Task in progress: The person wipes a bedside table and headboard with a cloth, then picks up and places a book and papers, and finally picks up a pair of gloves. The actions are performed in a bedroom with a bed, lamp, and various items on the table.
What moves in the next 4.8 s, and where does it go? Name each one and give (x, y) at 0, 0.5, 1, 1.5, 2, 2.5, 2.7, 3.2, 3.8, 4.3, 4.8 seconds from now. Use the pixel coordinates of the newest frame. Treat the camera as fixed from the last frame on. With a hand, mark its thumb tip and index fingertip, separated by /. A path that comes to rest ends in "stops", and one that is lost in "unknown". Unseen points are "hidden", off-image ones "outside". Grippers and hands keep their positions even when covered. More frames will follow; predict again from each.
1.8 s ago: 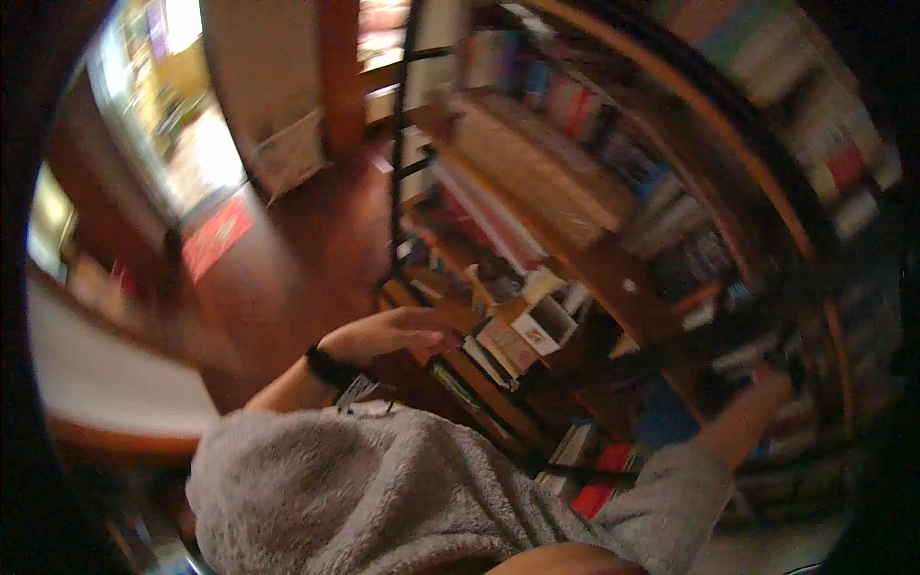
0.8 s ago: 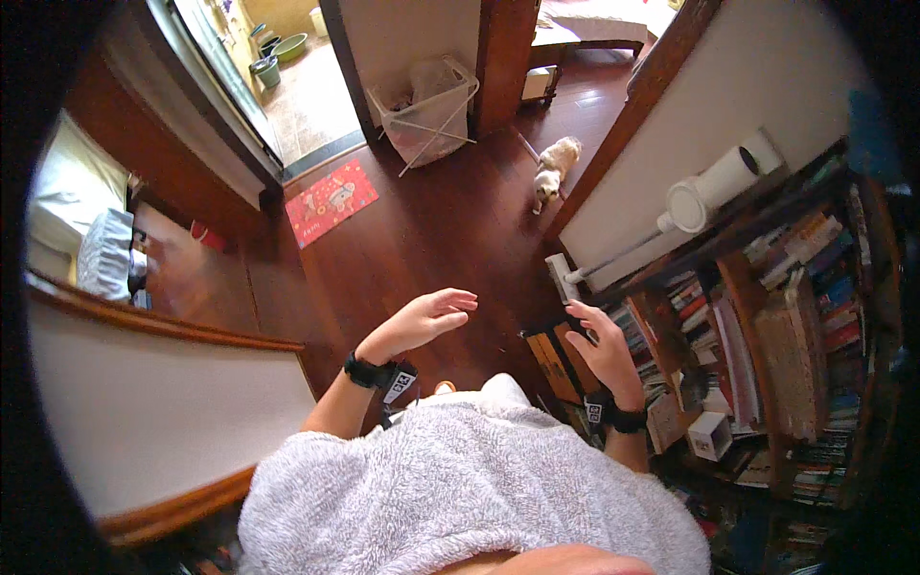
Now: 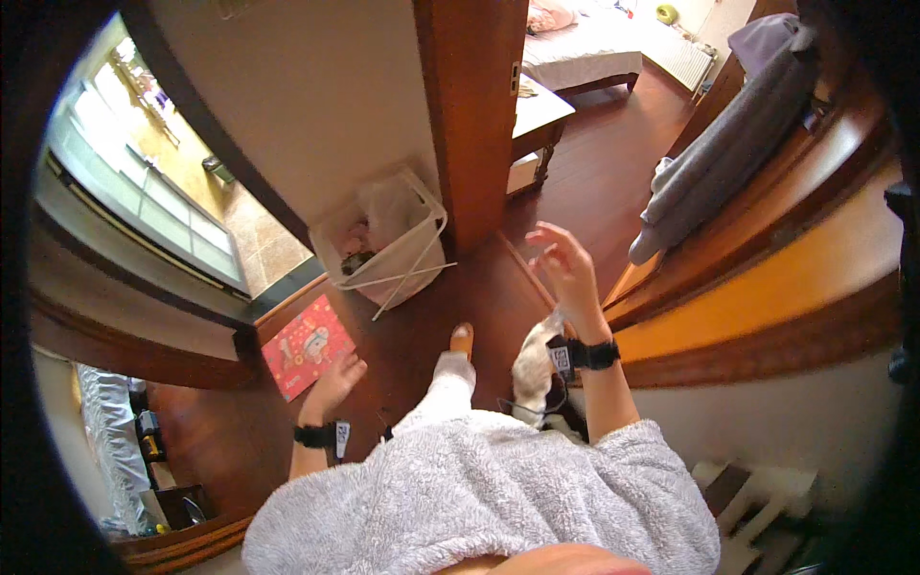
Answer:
cream cleaning cloth: (526, 88) (526, 88) (526, 88) (500, 106) (564, 6) outside outside outside outside (435, 9) (415, 15)
green and white tissue packs: hidden hidden hidden hidden outside outside outside (408, 8) outside outside outside
left hand: (366, 364)/(351, 344) (573, 123)/(579, 118) (538, 97)/(526, 104) (505, 113)/(499, 121) (549, 17)/(547, 16) outside outside (407, 1)/(404, 10) outside outside outside
right hand: (543, 255)/(540, 231) (652, 169)/(651, 158) (662, 86)/(659, 84) (642, 70)/(639, 70) (576, 19)/(560, 12) outside outside outside outside (441, 18)/(428, 18) (420, 18)/(401, 19)

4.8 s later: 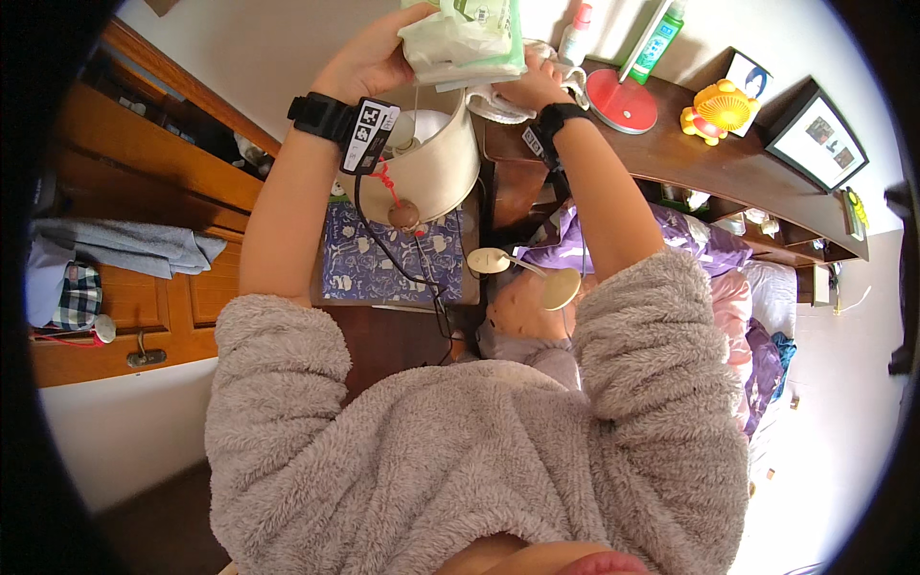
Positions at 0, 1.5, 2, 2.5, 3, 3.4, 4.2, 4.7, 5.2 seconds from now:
cream cleaning cloth: (520, 86) (645, 123) (639, 145) (644, 126) (650, 137) (646, 120) (657, 136) (678, 156) (688, 178)
green and white tissue packs: (466, 39) (532, 83) (521, 71) stops
green spray bottle: (655, 43) (655, 43) (655, 43) (655, 43) (646, 25) (718, 34) (649, 27) (647, 31) (666, 27)
yellow bear-shaped fan: (717, 111) (717, 111) (717, 111) (717, 111) (717, 111) (717, 111) (717, 111) (717, 111) (735, 124)
left hand: (430, 4)/(458, 13) (566, 36)/(530, 22) (635, 73)/(631, 70) (619, 70)/(606, 67) (649, 48)/(617, 32) (714, 68)/(683, 38) (645, 53)/(620, 31) (645, 63)/(615, 37) (734, 127)/(737, 93)
right hand: (492, 86)/(500, 54) (648, 123)/(657, 97) (651, 138)/(645, 109) (641, 114)/(637, 99) (637, 132)/(635, 101) (603, 84)/(594, 70) (647, 137)/(656, 108) (643, 159)/(669, 135) (649, 164)/(666, 139)

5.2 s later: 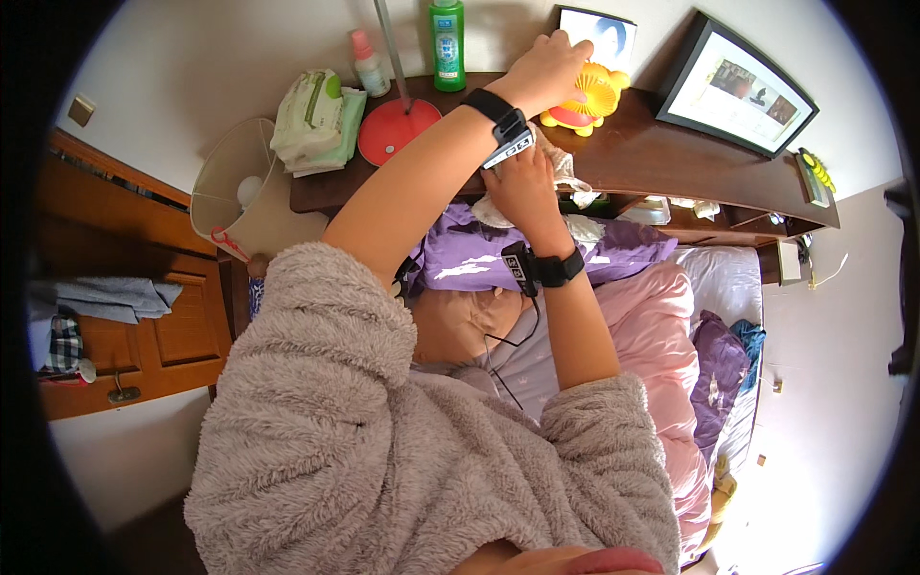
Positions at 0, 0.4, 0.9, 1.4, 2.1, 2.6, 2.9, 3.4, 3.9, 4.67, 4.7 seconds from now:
cream cleaning cloth: (535, 175) (510, 137) (518, 124) (634, 171) (626, 136) (617, 126) (631, 148) (701, 175) (676, 162) (766, 184) (768, 185)
yellow bear-shaped fan: (586, 96) (581, 30) (492, 47) (497, 85) (494, 79) stops
left hand: (587, 100)/(584, 57) (571, 35)/outside (479, 30)/outside (492, 77)/(476, 44) (487, 79)/(490, 34) (484, 79)/(483, 30) (590, 93)/(589, 31) (684, 91)/(656, 83) (663, 87)/(643, 71) (569, 193)/(589, 171) (568, 193)/(589, 171)
right hand: (482, 171)/(502, 138) (473, 127)/(480, 93) (479, 109)/(489, 77) (620, 158)/(624, 128) (621, 115)/(631, 96) (611, 114)/(624, 93) (628, 142)/(632, 112) (697, 161)/(703, 137) (676, 157)/(676, 129) (762, 184)/(760, 176) (766, 186)/(765, 179)

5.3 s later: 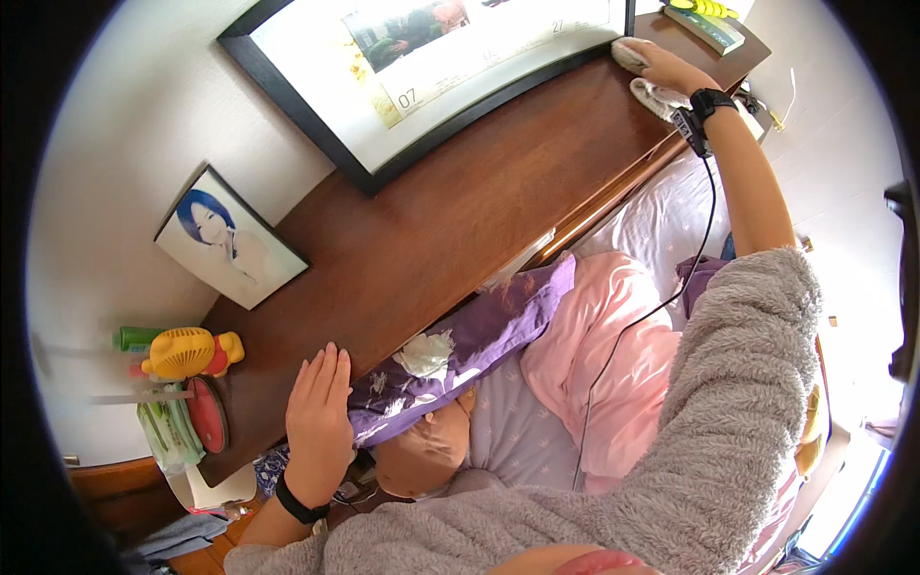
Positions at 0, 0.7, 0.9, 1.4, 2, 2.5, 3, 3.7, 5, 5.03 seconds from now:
cream cleaning cloth: (650, 76) (604, 128) (669, 88) (660, 93) (345, 330) (280, 417) (254, 459) (308, 561) outside outside
left hand: (340, 391)/(341, 355) (341, 388)/(337, 353) (339, 392)/(338, 356) (350, 389)/(348, 349) (431, 537)/(437, 519) outside/(350, 566) (304, 567)/(304, 558) (223, 544)/(226, 528) outside outside
right hand: (645, 70)/(618, 41) (601, 128)/(570, 98) (668, 86)/(653, 70) (646, 80)/(650, 47) (356, 311)/(327, 265) (286, 395)/(255, 365) (253, 445)/(230, 418) outside/(278, 544) outside outside

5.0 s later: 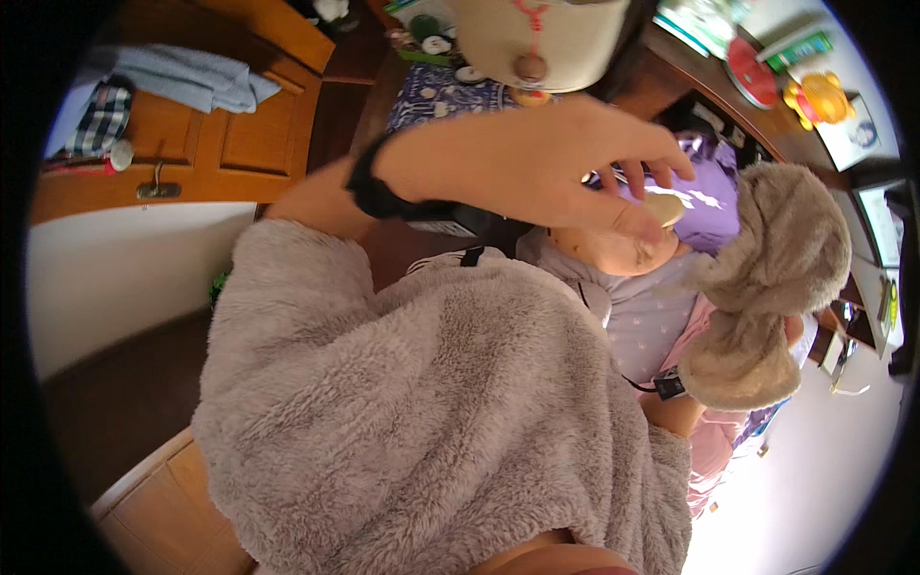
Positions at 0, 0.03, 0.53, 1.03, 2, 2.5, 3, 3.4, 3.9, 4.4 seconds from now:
cream cleaning cloth: (765, 273) (753, 260) (449, 208) (421, 159) hidden hidden (438, 161) (438, 161) (438, 161) hidden
left hand: (640, 238)/(687, 173) (613, 251)/(669, 170) (481, 243)/(497, 195) (432, 155)/(433, 154) outside outside (233, 566)/(206, 570) (423, 399)/(457, 384) (420, 498)/(444, 501) (385, 557)/(402, 561)
right hand: (755, 289)/(778, 265) (740, 276)/(767, 249) (490, 237)/(490, 191) (545, 384)/(556, 368) outside unknown

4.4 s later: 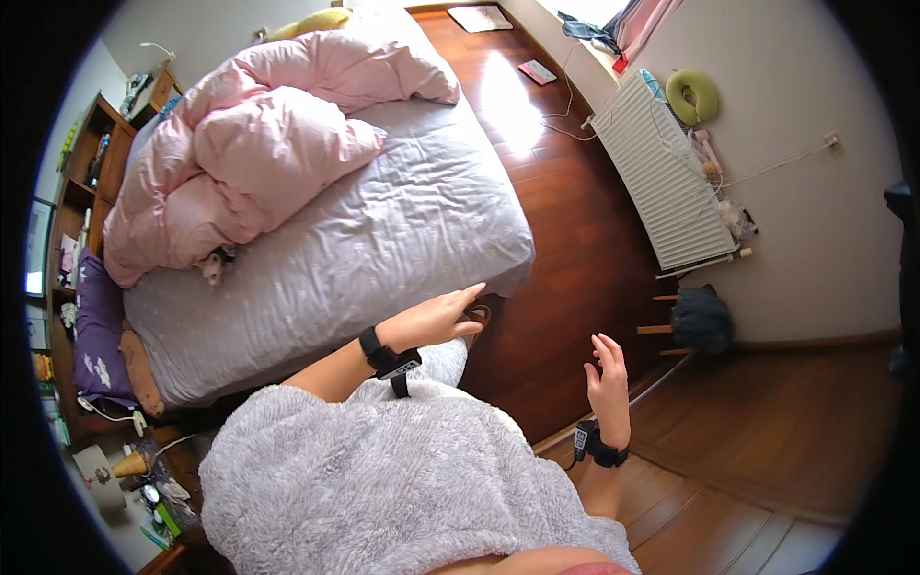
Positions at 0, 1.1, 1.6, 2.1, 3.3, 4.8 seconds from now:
thin pale booklet with black lettering: hidden hidden hidden hidden outside (119, 99)
left hand: (481, 328)/(481, 286) (578, 83)/(572, 87) outside outside outside (155, 70)/(157, 73)
right hand: (594, 362)/(596, 339) (612, 49)/(604, 42) (598, 35)/(593, 32) outside outside (141, 125)/(139, 130)

